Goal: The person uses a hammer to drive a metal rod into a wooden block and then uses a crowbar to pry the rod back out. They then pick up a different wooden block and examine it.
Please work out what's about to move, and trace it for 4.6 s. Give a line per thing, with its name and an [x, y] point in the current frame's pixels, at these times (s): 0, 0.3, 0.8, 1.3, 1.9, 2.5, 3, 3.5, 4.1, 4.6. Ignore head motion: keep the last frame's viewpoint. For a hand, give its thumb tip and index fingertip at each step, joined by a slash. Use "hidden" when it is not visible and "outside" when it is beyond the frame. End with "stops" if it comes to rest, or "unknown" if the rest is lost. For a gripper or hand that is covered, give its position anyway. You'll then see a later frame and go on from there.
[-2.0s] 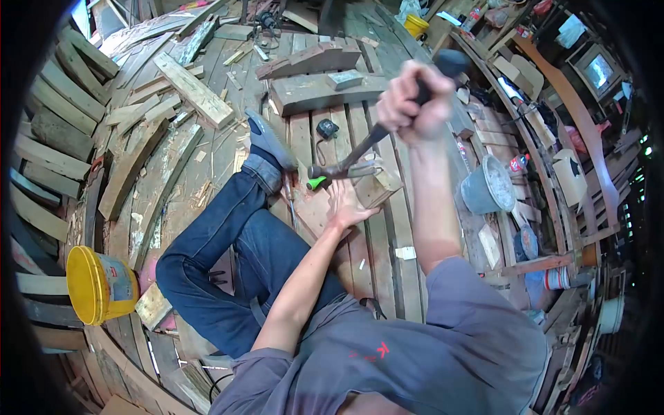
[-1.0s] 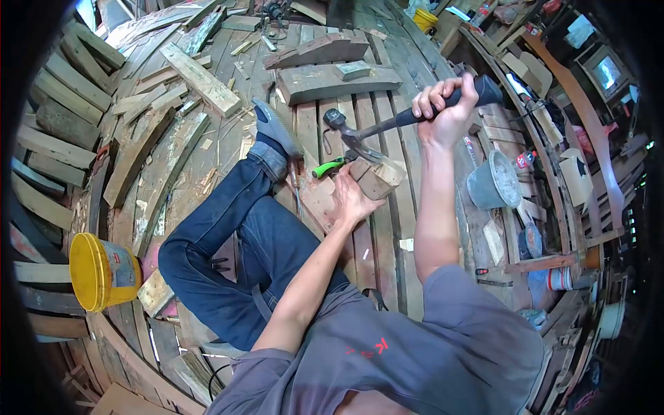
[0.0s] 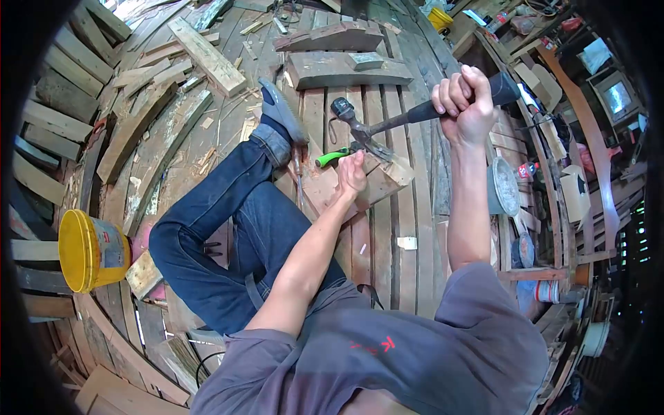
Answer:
claw hammer with black handle: [415, 114] [409, 108] [437, 108] [379, 87] [502, 141] [478, 219] [462, 199] [488, 196] [478, 215] [474, 225]
short wooden block with nail: [380, 182] [378, 178] [403, 183] [389, 179] [386, 191] [373, 185] [374, 205] [360, 211] [376, 213] [379, 220]
left hand: [359, 150]/[358, 166] [366, 151]/[364, 161] [395, 160]/[386, 166] [377, 154]/[373, 160] [370, 173]/[366, 174] [366, 152]/[351, 171] [371, 177]/[360, 169] [337, 194]/[324, 193] [371, 204]/[365, 201] [362, 236]/[354, 218]
right hand: [468, 67]/[471, 95] [450, 57]/[458, 86] [433, 55]/[444, 73] [341, 47]/[353, 63] [583, 156]/[568, 173] [452, 189]/[458, 197] [431, 200]/[437, 206] [448, 208]/[452, 219] [447, 223]/[449, 233] [449, 237]/[450, 246]

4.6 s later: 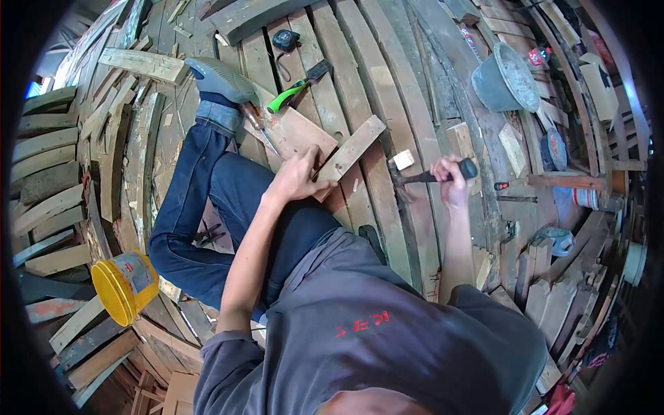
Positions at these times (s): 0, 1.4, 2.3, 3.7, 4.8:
claw hammer with black handle: [425, 177] [520, 193] [438, 229] stops
short wooden block with nail: [349, 156] [365, 158] [358, 157] [353, 154] [343, 161]
left hand: [333, 182]/[318, 163] [345, 169]/[346, 164] [338, 171]/[340, 165] [335, 184]/[333, 164] [315, 206]/[317, 169]
right hand: [445, 159]/[449, 169] [502, 175]/[497, 184] [438, 172]/[451, 172] [404, 198]/[409, 184] [404, 205]/[411, 184]

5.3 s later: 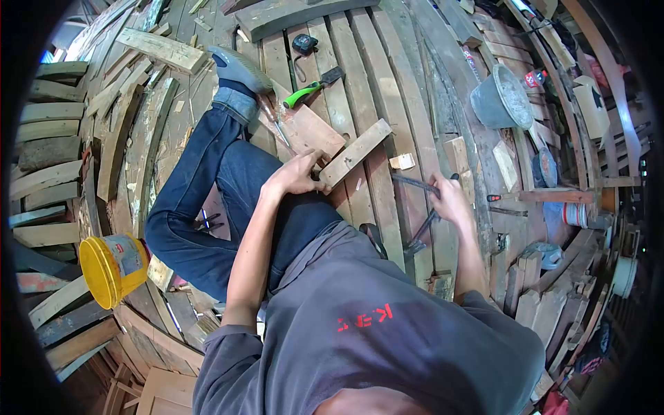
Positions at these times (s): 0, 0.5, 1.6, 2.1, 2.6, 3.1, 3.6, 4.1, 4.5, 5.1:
short wooden block with nail: [354, 156] [358, 157] [377, 142] [372, 148] [374, 139] [372, 141] stops
hooked steel crowbar: [417, 184] [466, 203] [376, 161] [461, 104] [450, 96] [460, 119] [449, 124] [439, 139] [428, 138] [457, 131]
left hand: [327, 189]/[326, 160] [342, 169]/[340, 148] [357, 168]/[338, 159] [365, 166]/[350, 132] [365, 164]/[359, 137] [359, 166]/[357, 136] [357, 165]/[354, 135] [357, 166]/[349, 139] [357, 167]/[342, 142] [358, 166]/[344, 144]
right hand: [434, 194]/[434, 183] [482, 204]/[482, 193] [372, 171]/[375, 149] [464, 85]/[454, 85] [448, 78]/[436, 90] [469, 105]/[456, 109] [466, 116]/[455, 118] [451, 131]/[446, 132] [438, 130]/[437, 134] [472, 120]/[465, 122]

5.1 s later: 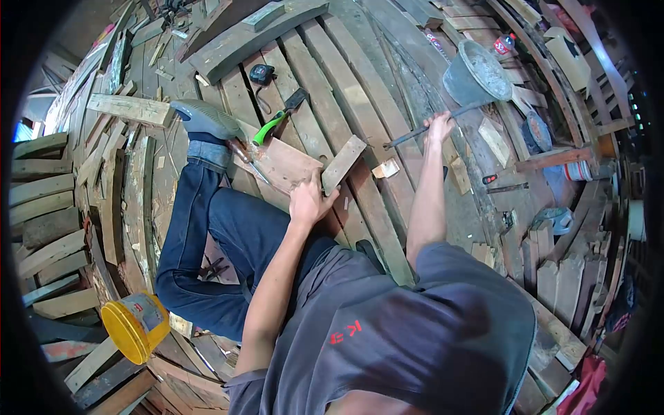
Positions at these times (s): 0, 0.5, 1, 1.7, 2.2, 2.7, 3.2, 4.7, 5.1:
short wooden block with nail: [343, 164] [343, 164] [343, 163] [343, 163] [343, 163] [342, 163] [343, 163] [357, 149] [359, 149]
hooked steel crowbar: [434, 124] [422, 100] [423, 101] [421, 128] [406, 127] [399, 131] [403, 128] [476, 103] [476, 100]
left hand: [337, 190]/[318, 171] [337, 190]/[318, 170] [337, 190]/[319, 170] [338, 190]/[318, 172] [336, 192]/[319, 171] [334, 193]/[319, 170] [334, 192]/[319, 171] [349, 180]/[336, 157] [349, 181]/[336, 157]
right hand: [446, 110]/[439, 113] [422, 89]/[420, 96] [426, 91]/[423, 98] [436, 114]/[427, 117] [412, 118]/[409, 118] [404, 123]/[405, 126] [417, 126]/[416, 107] [497, 109]/[509, 98] [502, 105]/[513, 93]

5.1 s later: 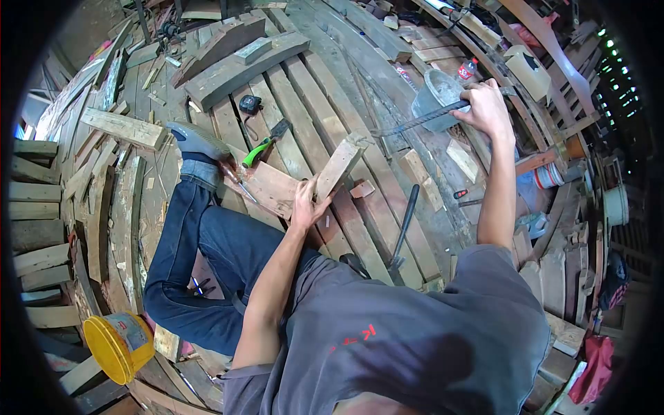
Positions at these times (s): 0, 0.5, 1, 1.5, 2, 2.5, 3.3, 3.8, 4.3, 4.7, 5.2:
short wooden block with nail: [339, 166] [338, 166] [338, 167] [327, 163] [321, 164] [309, 167] [316, 172] [319, 183] [321, 181] [320, 178] [323, 182]
hooked steel crowbar: [436, 114] [435, 124] [431, 128] [418, 128] [403, 130] [388, 115] [400, 131] [375, 101] [349, 94] [349, 89] [375, 92]
left hand: [330, 195]/[319, 174] [331, 195]/[318, 173] [330, 195]/[317, 174] [326, 192]/[311, 175] [333, 191]/[307, 160] [319, 177]/[302, 154] [323, 192]/[311, 156] [327, 197]/[319, 162] [326, 196]/[317, 162] [323, 195]/[312, 161] [329, 195]/[320, 164]
right hand: [457, 115]/[466, 104] [451, 127]/[461, 117] [443, 131]/[456, 122] [430, 132]/[443, 121] [421, 132]/[434, 120] [414, 110]/[425, 96] [420, 88]/[431, 101] [397, 66]/[403, 74] [363, 50]/[372, 57] [377, 44]/[391, 17] [431, 28]/[414, 46]

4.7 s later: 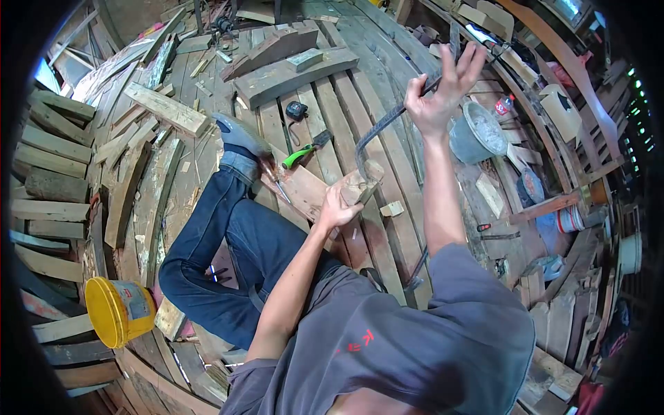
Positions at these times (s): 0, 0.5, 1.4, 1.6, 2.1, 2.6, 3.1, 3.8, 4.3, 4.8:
short wooden block with nail: [357, 189] [359, 194] [350, 181] [342, 175] [335, 178] [342, 181] [351, 179] [366, 194] [373, 186] [373, 184]
hooked steel crowbar: [399, 109] [421, 115] [436, 137] [431, 142] [419, 132] [422, 131] [433, 126] [436, 125] [418, 113] [403, 104]
left hand: [358, 205]/[352, 172] [362, 206]/[358, 176] [351, 191]/[340, 167] [343, 186]/[331, 166] [336, 184]/[326, 178] [345, 188]/[333, 170] [352, 186]/[340, 164] [374, 202]/[365, 171] [383, 194]/[366, 166] [382, 194]/[365, 166]
right hand: [428, 73]/[443, 50] [474, 63]/[459, 78] [532, 140]/[502, 142] [520, 157]/[494, 157] [506, 148]/[481, 146] [505, 123]/[484, 135] [512, 104]/[492, 121] [495, 70]/[484, 95] [469, 46]/[464, 71] [431, 27]/[432, 55]

